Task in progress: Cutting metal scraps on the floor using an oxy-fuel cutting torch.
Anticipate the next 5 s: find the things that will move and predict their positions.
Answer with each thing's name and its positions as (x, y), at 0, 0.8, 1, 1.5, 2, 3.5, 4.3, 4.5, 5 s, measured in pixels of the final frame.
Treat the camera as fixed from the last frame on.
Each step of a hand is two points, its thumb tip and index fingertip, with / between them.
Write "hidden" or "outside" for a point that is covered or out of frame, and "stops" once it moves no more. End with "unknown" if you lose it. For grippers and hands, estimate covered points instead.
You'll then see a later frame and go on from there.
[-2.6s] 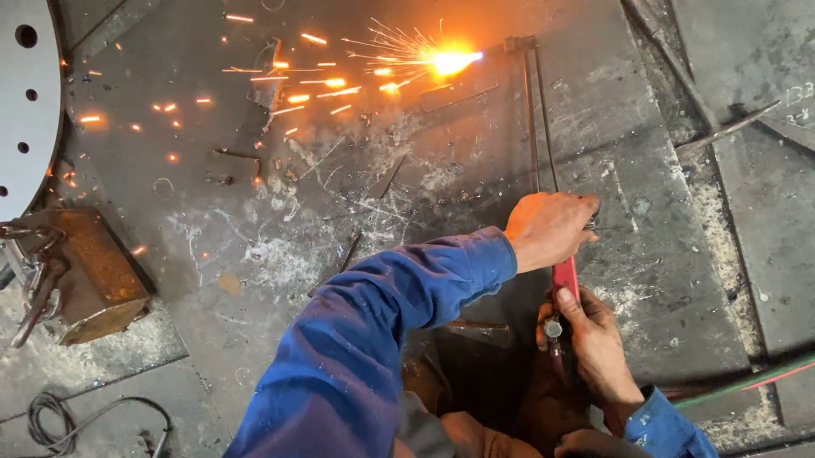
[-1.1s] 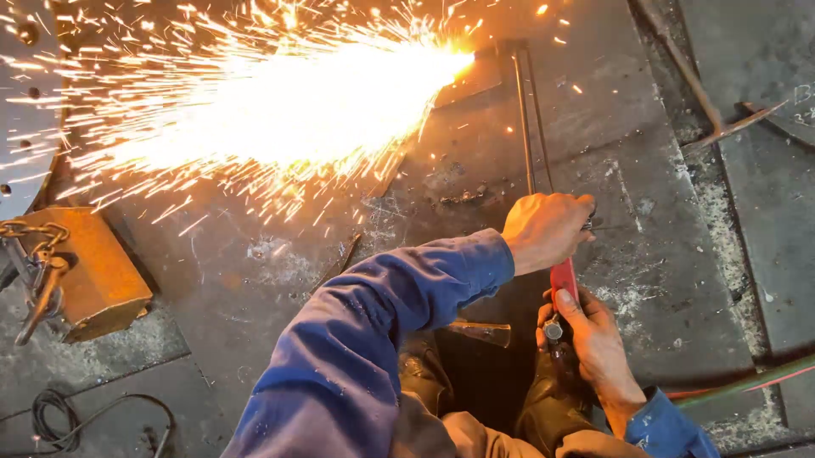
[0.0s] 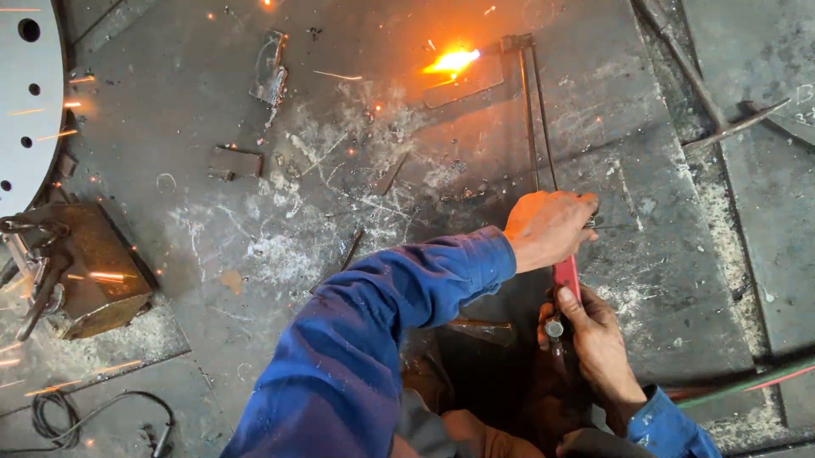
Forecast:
left hand: (592, 232)/(579, 214) (592, 234)/(577, 216) (586, 229)/(579, 219) (591, 233)/(579, 215) (591, 234)/(578, 216) (599, 234)/(587, 212) (604, 235)/(596, 214) stops

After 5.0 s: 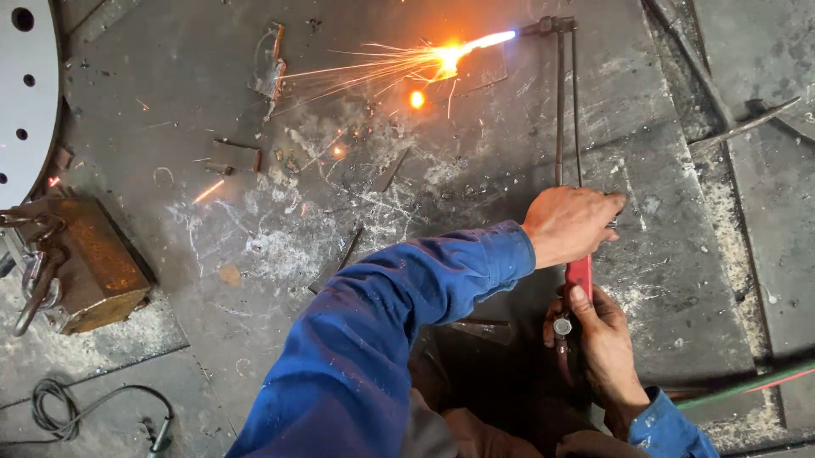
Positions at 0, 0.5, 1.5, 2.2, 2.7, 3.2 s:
oxy-fuel cutting torch with red handle: (578, 267) (572, 266) (569, 266) (566, 277) (674, 242) (662, 244)
thin tapered metal scrap strip: (393, 170) (393, 170) (393, 170) (393, 170) (398, 170) (425, 85)
left hand: (612, 239)/(604, 212) (603, 237)/(595, 211) (602, 237)/(589, 212) (594, 242)/(595, 220) (398, 191)/(375, 170) (426, 100)/(410, 98)
right hand: (575, 287)/(561, 291) (568, 288)/(556, 298) (566, 288)/(555, 300) (561, 295)/(549, 296) (653, 288)/(630, 290) (644, 290)/(621, 293)

